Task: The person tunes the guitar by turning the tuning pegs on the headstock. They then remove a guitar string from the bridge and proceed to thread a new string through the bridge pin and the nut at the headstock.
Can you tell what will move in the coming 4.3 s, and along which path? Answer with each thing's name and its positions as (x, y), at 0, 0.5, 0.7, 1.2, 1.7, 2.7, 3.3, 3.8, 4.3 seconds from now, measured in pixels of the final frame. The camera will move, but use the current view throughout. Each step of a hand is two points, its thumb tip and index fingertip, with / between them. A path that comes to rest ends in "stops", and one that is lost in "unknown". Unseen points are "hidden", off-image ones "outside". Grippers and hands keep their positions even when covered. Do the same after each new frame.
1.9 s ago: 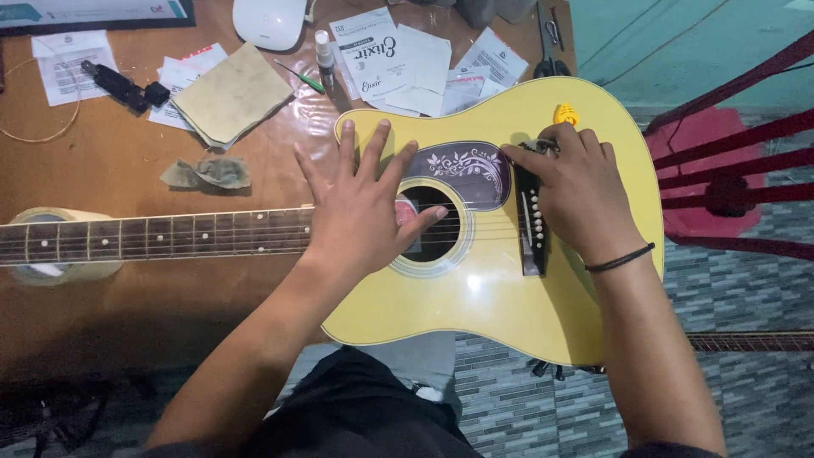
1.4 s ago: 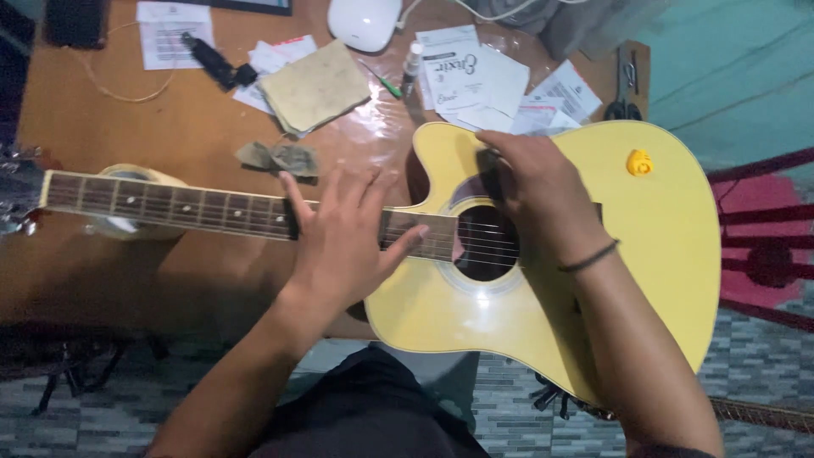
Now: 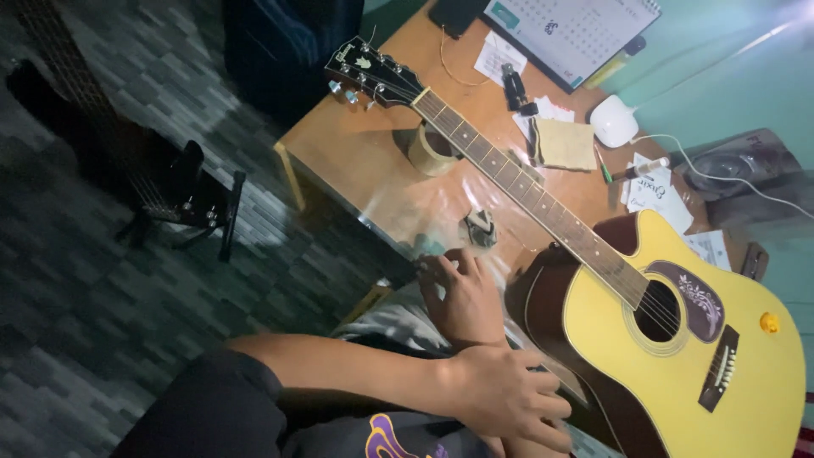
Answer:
left hand: (520, 451)/(552, 431) (410, 162)/(401, 165) (367, 123)/(360, 113) (366, 118)/(367, 120) (369, 106)/(369, 122) (364, 101)/(372, 115) (373, 114)/(373, 110) (363, 100)/(372, 116) (377, 104)/(373, 111)
right hand: (426, 274)/(427, 264) (567, 259)/(581, 234) (551, 258)/(553, 229) stops

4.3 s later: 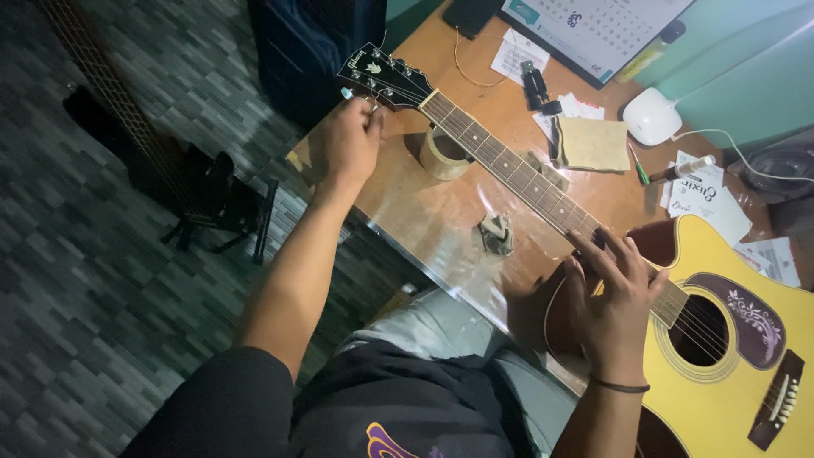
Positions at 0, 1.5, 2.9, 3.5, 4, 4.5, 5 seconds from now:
right hand: (566, 265)/(571, 238) (445, 159)/(441, 112) (450, 164)/(448, 121) stops

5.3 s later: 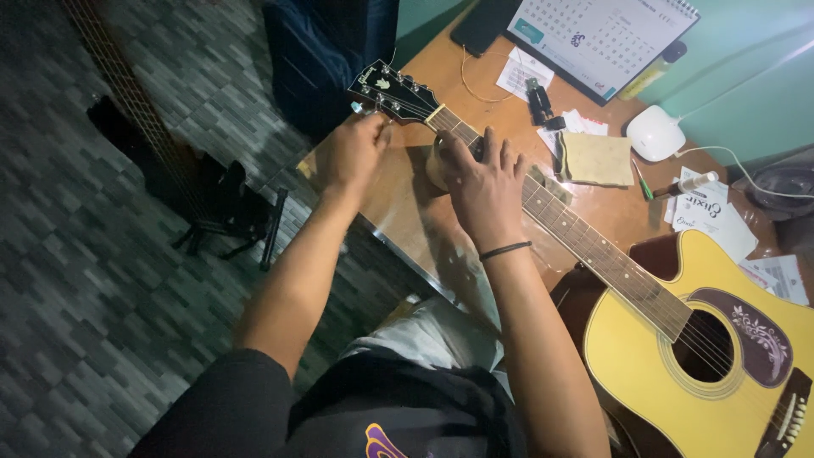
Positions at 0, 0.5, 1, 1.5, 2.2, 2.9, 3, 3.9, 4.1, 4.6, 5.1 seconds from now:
left hand: (389, 132)/(388, 131) (391, 120)/(398, 133) (390, 133)/(384, 132) (389, 122)/(387, 136) (393, 122)/(395, 149) (380, 130)/(381, 135) (384, 126)/(386, 134) (389, 130)/(390, 128) (384, 119)/(390, 142) (382, 130)/(384, 126) (394, 127)/(392, 137)

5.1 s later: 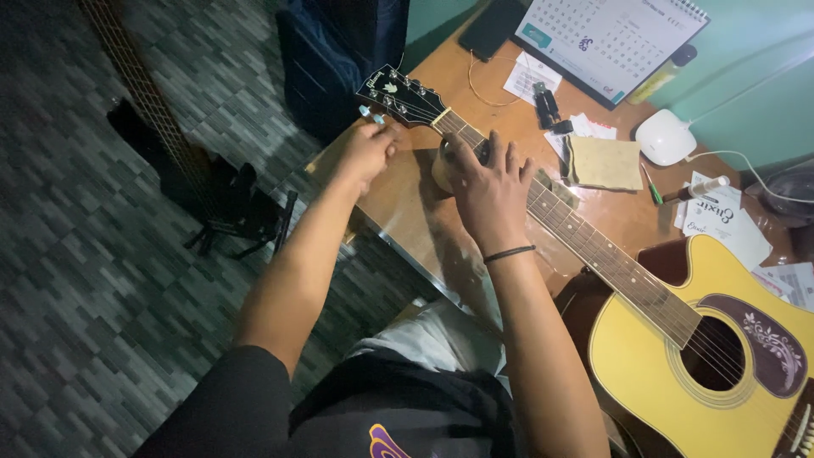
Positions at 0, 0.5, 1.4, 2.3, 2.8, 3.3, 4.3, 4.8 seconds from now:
left hand: (401, 130)/(399, 139) (398, 122)/(399, 140) (400, 132)/(397, 141) (398, 128)/(401, 139) (393, 111)/(391, 94) (394, 107)/(389, 99) (389, 108)/(388, 92) (390, 105)/(400, 88)
right hand: (457, 177)/(453, 136) (457, 178)/(454, 134) (457, 179)/(450, 133) (454, 175)/(452, 135) (457, 172)/(452, 134) (455, 173)/(461, 146) (410, 114)/(419, 121) (425, 117)/(427, 117)

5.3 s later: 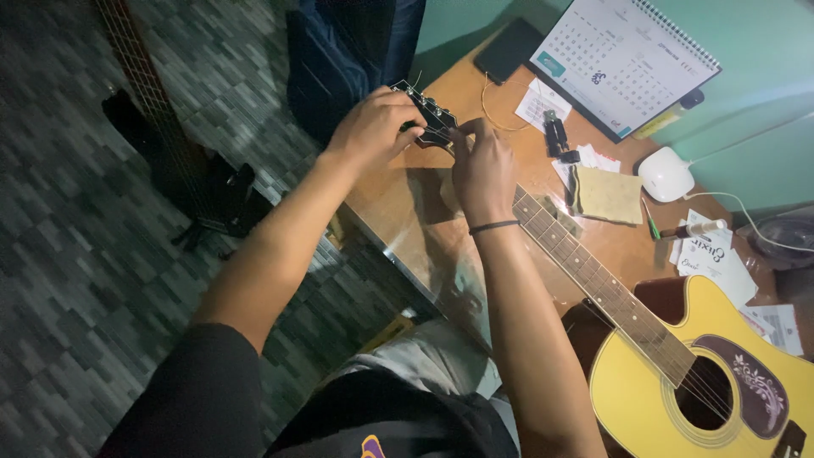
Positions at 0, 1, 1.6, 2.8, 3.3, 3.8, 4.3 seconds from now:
thin metal guitar string: (450, 140) (422, 127) (437, 141) (653, 371) (649, 430) (571, 420) outside
left hand: (421, 131)/(421, 126) (410, 132)/(408, 110) (436, 155)/(439, 123) (620, 198)/(574, 237) (583, 316)/(573, 287) (409, 286)/(398, 312) outside/(549, 447)
right hand: (455, 129)/(460, 138) (431, 131)/(427, 123) (438, 136)/(442, 140) (731, 453)/(735, 442) outside outside outside

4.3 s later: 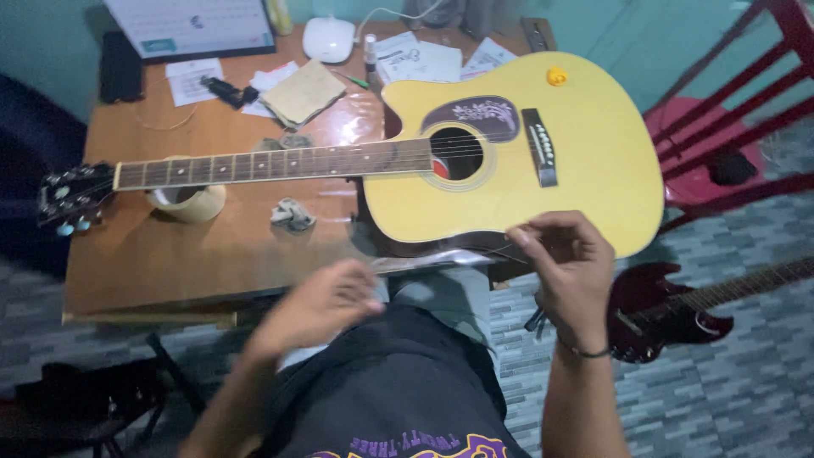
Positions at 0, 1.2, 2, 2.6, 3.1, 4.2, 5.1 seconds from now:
thin metal guitar string: (490, 251) (513, 266) (369, 71) (399, 59) (426, 68) (565, 164) (548, 163)
small green-handled tool: (357, 81) (357, 81) (360, 84) (371, 85) (375, 92) hidden (506, 165)
left hand: (380, 310)/(379, 290) (505, 286)/(515, 275) (338, 79)/(345, 81) (354, 81)/(361, 83) (359, 91)/(362, 84) (528, 174)/(525, 165) (518, 161)/(516, 165)
right hand: (512, 236)/(530, 224) (529, 287)/(524, 282) (369, 68)/(373, 73) (398, 54)/(394, 53) (424, 67)/(423, 65) (572, 168)/(574, 163) (553, 167)/(554, 166)

